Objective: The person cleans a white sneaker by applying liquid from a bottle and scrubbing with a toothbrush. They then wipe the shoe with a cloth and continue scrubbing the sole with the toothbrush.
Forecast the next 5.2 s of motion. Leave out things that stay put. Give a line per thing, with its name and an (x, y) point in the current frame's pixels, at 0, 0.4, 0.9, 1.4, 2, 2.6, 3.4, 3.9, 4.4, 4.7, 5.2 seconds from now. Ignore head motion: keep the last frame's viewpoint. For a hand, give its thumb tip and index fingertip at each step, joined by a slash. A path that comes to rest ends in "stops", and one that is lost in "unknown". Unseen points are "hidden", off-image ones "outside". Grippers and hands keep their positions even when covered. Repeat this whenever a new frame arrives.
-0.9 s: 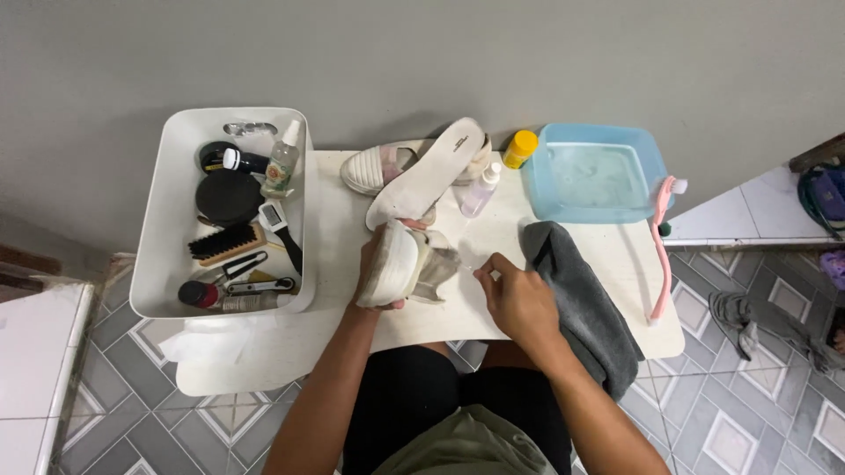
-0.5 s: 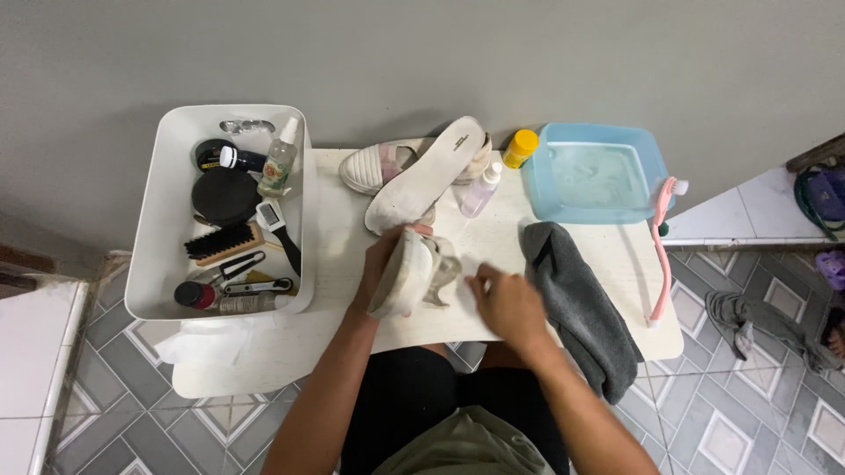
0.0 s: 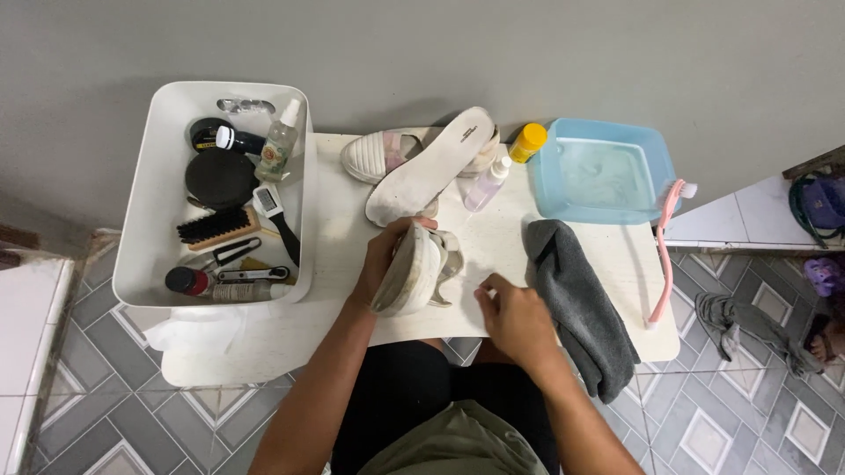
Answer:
white toothbrush: (478, 285) (477, 272) (476, 276) (465, 270) (450, 296) (448, 300) (442, 307) (447, 313) (448, 308) (469, 270) (459, 285)
left hand: (431, 255)/(429, 226) (432, 262)/(431, 229) (432, 266)/(429, 226) (433, 256)/(429, 233) (418, 320)/(429, 219) (433, 299)/(427, 221) (417, 318)/(423, 225) (420, 312)/(417, 218) (412, 319)/(424, 220) (424, 236)/(429, 215) (433, 258)/(432, 227)
right hand: (482, 293)/(483, 292) (480, 278)/(487, 280) (485, 284)/(487, 289) (475, 278)/(480, 283) (457, 299)/(459, 304) (454, 307)/(457, 313) (453, 313)/(452, 319) (456, 319)/(457, 327) (457, 315)/(458, 320) (473, 277)/(478, 281) (459, 293)/(459, 294)

